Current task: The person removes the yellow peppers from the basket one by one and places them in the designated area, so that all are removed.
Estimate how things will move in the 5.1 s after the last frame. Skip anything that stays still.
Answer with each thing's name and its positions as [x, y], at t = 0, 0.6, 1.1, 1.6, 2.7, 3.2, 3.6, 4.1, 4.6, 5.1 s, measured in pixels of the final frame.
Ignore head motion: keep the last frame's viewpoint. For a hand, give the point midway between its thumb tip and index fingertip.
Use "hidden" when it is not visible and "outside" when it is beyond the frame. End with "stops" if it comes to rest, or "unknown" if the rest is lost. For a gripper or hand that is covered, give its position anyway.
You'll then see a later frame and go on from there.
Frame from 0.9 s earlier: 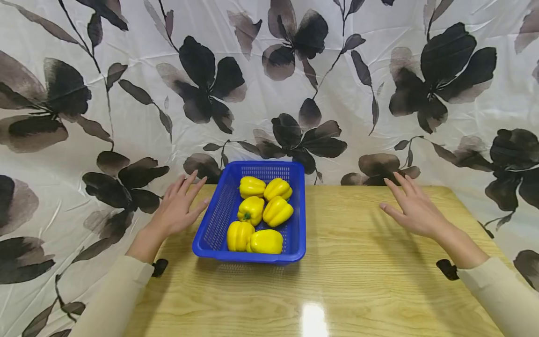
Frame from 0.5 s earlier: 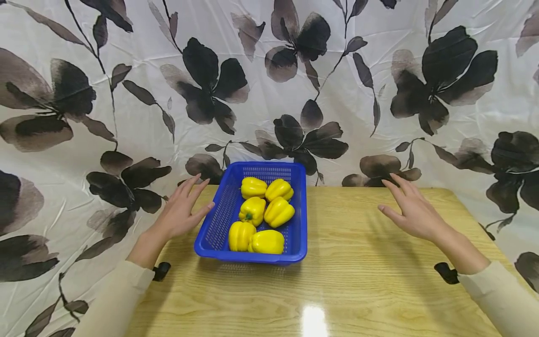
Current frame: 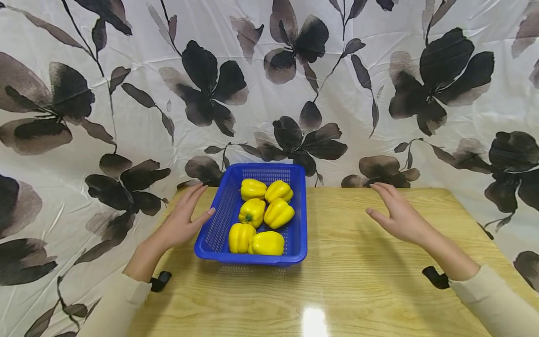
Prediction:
yellow bell pepper: [242, 238] [242, 238] [242, 238] [242, 238] [242, 238] [242, 238] [239, 238] [230, 239] [229, 236] [231, 216]
left hand: [204, 197] [210, 209] [215, 218] [217, 224] [216, 227] unknown
right hand: [359, 197] [334, 202] [311, 208] [289, 209] [239, 229] [236, 236] [232, 240] [226, 241] [223, 232] [226, 205]

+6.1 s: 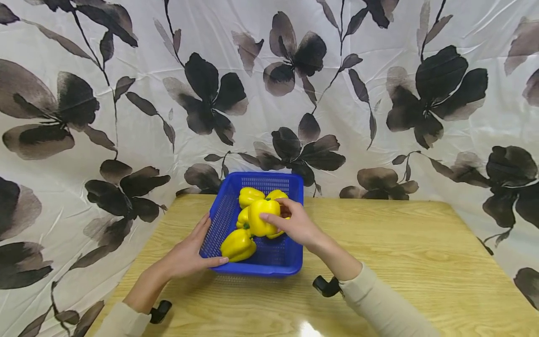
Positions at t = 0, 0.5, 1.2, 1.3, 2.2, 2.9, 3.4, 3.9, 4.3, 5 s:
yellow bell pepper: [264, 217] [282, 214] [304, 215] [308, 214] [324, 201] [324, 202] [320, 203] stops
right hand: [257, 209] [275, 207] [297, 207] [300, 207] [316, 195] [315, 196] [311, 199] [312, 198] [312, 196] [325, 196]

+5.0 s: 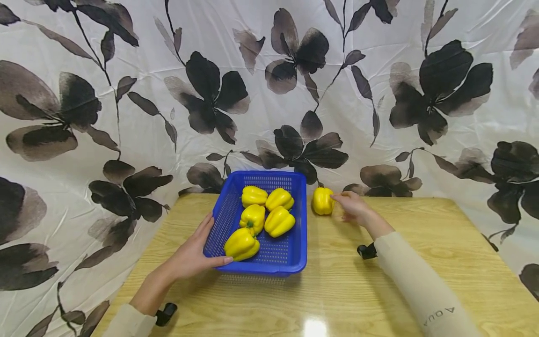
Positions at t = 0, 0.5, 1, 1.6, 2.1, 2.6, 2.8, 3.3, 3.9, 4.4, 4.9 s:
yellow bell pepper: [242, 244] [242, 244] [242, 244] [242, 244] [242, 244] [242, 244] [242, 244] [242, 244] [242, 244] [238, 245] [228, 248]
right hand: [328, 194] [334, 198] [327, 202] [326, 208] [317, 217] [294, 225] [283, 228] [255, 234] [240, 241] [233, 239] [223, 238]

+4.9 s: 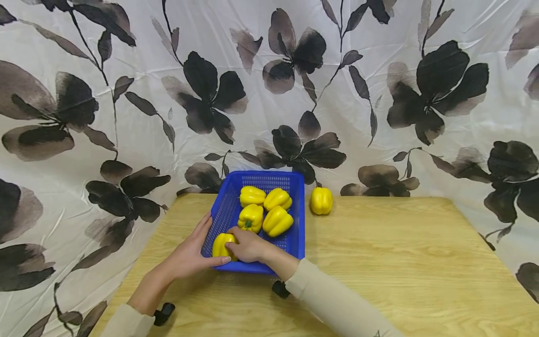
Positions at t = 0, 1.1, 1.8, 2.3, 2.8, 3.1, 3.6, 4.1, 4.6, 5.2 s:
yellow bell pepper: [226, 248] [240, 231] [280, 219] [307, 208] [329, 205] [340, 203] [348, 202] stops
right hand: [221, 238] [238, 221] [276, 210] [301, 202] [323, 199] [334, 196] [342, 195] stops

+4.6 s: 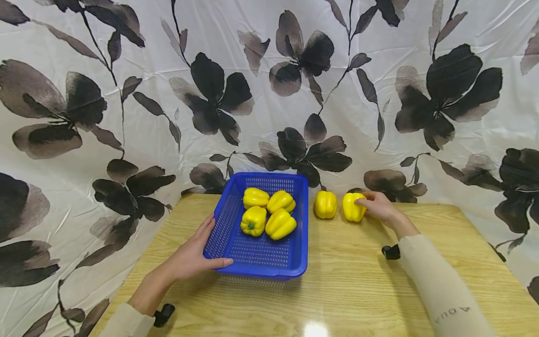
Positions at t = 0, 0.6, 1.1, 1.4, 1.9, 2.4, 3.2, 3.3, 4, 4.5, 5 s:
right hand: [348, 197] [348, 197] [349, 196] [351, 195] [359, 194] [348, 200] [321, 211] [317, 211] [285, 218] [276, 220] [267, 227]

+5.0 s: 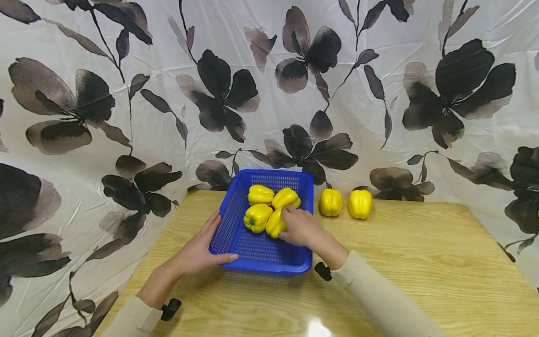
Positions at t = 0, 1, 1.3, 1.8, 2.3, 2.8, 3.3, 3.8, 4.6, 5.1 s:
yellow bell pepper: [279, 223] [272, 231] [268, 230] [267, 222] [284, 218] [297, 217] [313, 217] [323, 215] [343, 215] [362, 211]
right hand: [272, 224] [260, 222] [259, 222] [264, 211] [280, 208] [294, 207] [310, 207] [319, 208] [338, 206] [356, 202]

